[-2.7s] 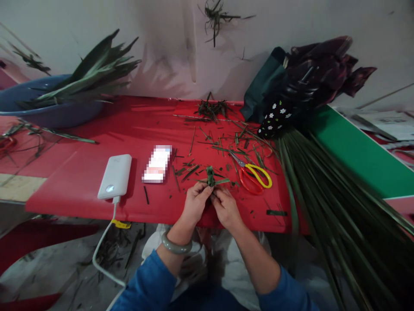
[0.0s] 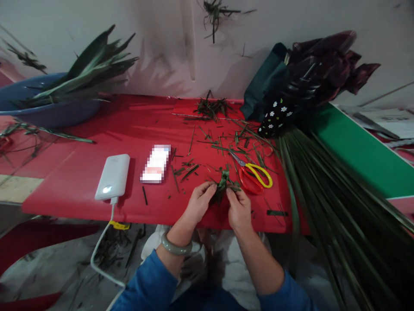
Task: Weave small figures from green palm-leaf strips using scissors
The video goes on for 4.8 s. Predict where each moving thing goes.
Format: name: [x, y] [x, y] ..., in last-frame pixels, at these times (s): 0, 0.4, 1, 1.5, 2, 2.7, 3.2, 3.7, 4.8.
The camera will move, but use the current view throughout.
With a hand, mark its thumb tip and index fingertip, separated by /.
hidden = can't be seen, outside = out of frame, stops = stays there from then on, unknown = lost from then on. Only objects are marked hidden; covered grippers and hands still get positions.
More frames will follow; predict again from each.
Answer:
left hand: [217, 186]/[219, 189] [214, 186]/[213, 192] [212, 185]/[214, 190] [223, 193]/[223, 189] [220, 192]/[221, 188] [217, 193]/[222, 191] [217, 191]/[221, 191] [218, 191]/[222, 190] [219, 189]/[222, 189]

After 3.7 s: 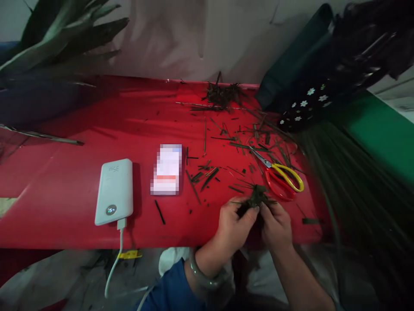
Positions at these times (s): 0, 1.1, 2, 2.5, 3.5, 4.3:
small woven green palm-leaf figure: [256, 197] [255, 190] [255, 178] [254, 146] [252, 176] [248, 175]
left hand: [256, 208]/[258, 203] [254, 203]/[254, 201] [262, 188]/[258, 182] [261, 155]/[255, 157] [261, 180]/[255, 175] [256, 184]/[254, 184]
right hand: [259, 205]/[256, 199] [263, 199]/[256, 195] [268, 196]/[261, 188] [297, 188]/[285, 182] [264, 177]/[259, 179] [259, 184]/[258, 183]

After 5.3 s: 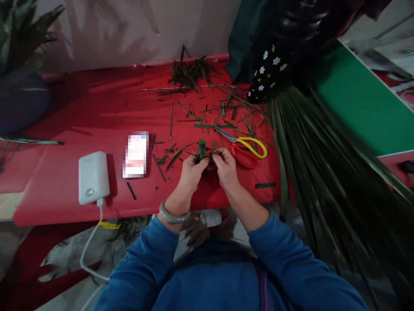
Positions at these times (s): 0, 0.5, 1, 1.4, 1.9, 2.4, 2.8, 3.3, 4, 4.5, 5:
small woven green palm-leaf figure: [202, 152] [200, 151] [202, 152] [196, 150] [198, 150] [199, 149] [199, 149] [198, 150] [195, 152] [191, 155] [194, 152]
red and yellow handled scissors: [243, 147] [243, 147] [243, 147] [243, 147] [243, 147] [243, 147] [242, 148] [252, 171] [239, 181] [243, 181] [238, 183]
left hand: [209, 159]/[209, 159] [208, 159]/[207, 158] [208, 160]/[209, 158] [206, 157]/[206, 155] [207, 158]/[208, 155] [205, 156]/[205, 158] [204, 156]/[204, 158] [203, 157]/[203, 159] [200, 158]/[201, 160] [198, 160]/[197, 162] [199, 158]/[199, 159]
right hand: [213, 155]/[214, 155] [209, 156]/[210, 158] [210, 155]/[211, 157] [209, 156]/[209, 154] [210, 155]/[210, 155] [221, 155]/[220, 150] [249, 161]/[246, 147] [248, 179]/[248, 156] [233, 187]/[235, 168] [236, 188]/[237, 169] [231, 188]/[233, 170]

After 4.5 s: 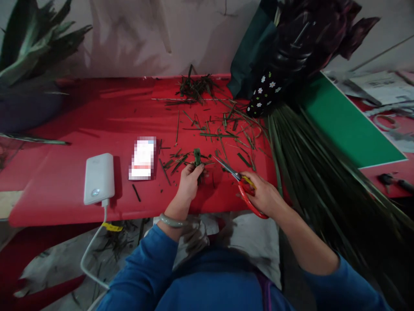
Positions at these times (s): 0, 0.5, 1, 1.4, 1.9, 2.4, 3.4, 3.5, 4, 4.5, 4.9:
small woven green palm-leaf figure: [197, 160] [200, 157] [199, 158] [199, 157] [200, 158] [204, 160] [213, 162] [215, 163] [216, 166] [217, 167] [224, 163]
red and yellow handled scissors: [245, 186] [240, 187] [239, 186] [238, 186] [240, 177] [241, 167] stops
left hand: [203, 165]/[202, 167] [205, 163]/[204, 164] [204, 163]/[204, 165] [205, 163]/[204, 166] [205, 164]/[206, 167] [210, 166]/[209, 170] [213, 169]/[215, 169] [215, 170]/[216, 169] [209, 166]/[211, 172] [208, 165]/[208, 174] [215, 169]/[211, 171]
right hand: [238, 192]/[239, 175] [233, 193]/[235, 175] [236, 194]/[237, 176] [235, 192]/[235, 175] [237, 182]/[238, 168] [222, 172]/[220, 164] [218, 169]/[218, 169] [219, 168]/[219, 169] [219, 170]/[219, 170] [222, 169]/[221, 171] [227, 168]/[225, 168]

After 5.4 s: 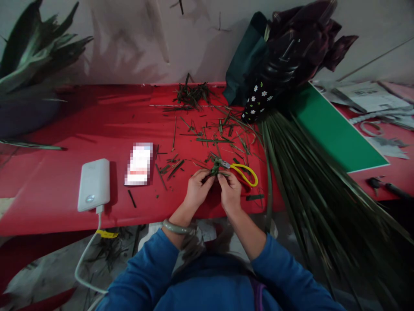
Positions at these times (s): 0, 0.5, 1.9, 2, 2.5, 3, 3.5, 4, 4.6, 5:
small woven green palm-leaf figure: [215, 169] [208, 165] [198, 167] [198, 167] [195, 164] [194, 164] [198, 166] [198, 166] [203, 168] [202, 168]
red and yellow handled scissors: [237, 172] [237, 172] [237, 172] [235, 172] [256, 175] [247, 198] [245, 195] [245, 197] [237, 189] [236, 182]
left hand: [214, 178]/[216, 175] [208, 175]/[210, 171] [205, 173]/[207, 173] [205, 172]/[206, 173] [201, 170]/[203, 172] [201, 170]/[203, 173] [205, 172]/[207, 176] [205, 172]/[206, 173] [208, 175]/[210, 176] [208, 175]/[208, 176]
right hand: [220, 175]/[218, 174] [216, 176]/[213, 173] [233, 178]/[231, 174] [239, 181]/[237, 173] [251, 186]/[252, 170] [239, 203]/[239, 185] [236, 197]/[235, 185] [237, 200]/[237, 179] [227, 192]/[228, 175] [233, 187]/[235, 170]

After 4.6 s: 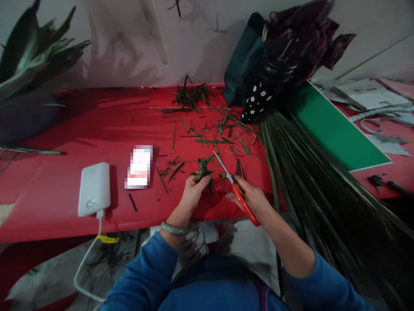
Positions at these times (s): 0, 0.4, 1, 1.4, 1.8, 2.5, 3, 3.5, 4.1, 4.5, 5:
small woven green palm-leaf figure: [203, 169] [203, 169] [206, 170] [209, 173] [209, 174] [214, 174] [219, 169] [226, 167] [208, 170] stops
red and yellow handled scissors: [238, 191] [237, 183] [231, 175] [236, 175] stops
left hand: [209, 177]/[211, 178] [209, 177]/[209, 177] [211, 178]/[206, 178] [213, 181]/[208, 179] [214, 184]/[214, 178] [198, 172]/[200, 166] [202, 173]/[206, 171] [214, 181]/[217, 178] [211, 177]/[213, 176] [212, 177]/[214, 175] [211, 177]/[211, 179]
right hand: [229, 193]/[229, 177] [234, 188]/[236, 171] [231, 184]/[231, 172] [210, 184]/[210, 177] [213, 182]/[211, 175] [221, 181]/[219, 185] [223, 178]/[221, 182] [228, 174]/[225, 176] [219, 182]/[218, 182] [221, 181]/[219, 182] [230, 181]/[227, 179]

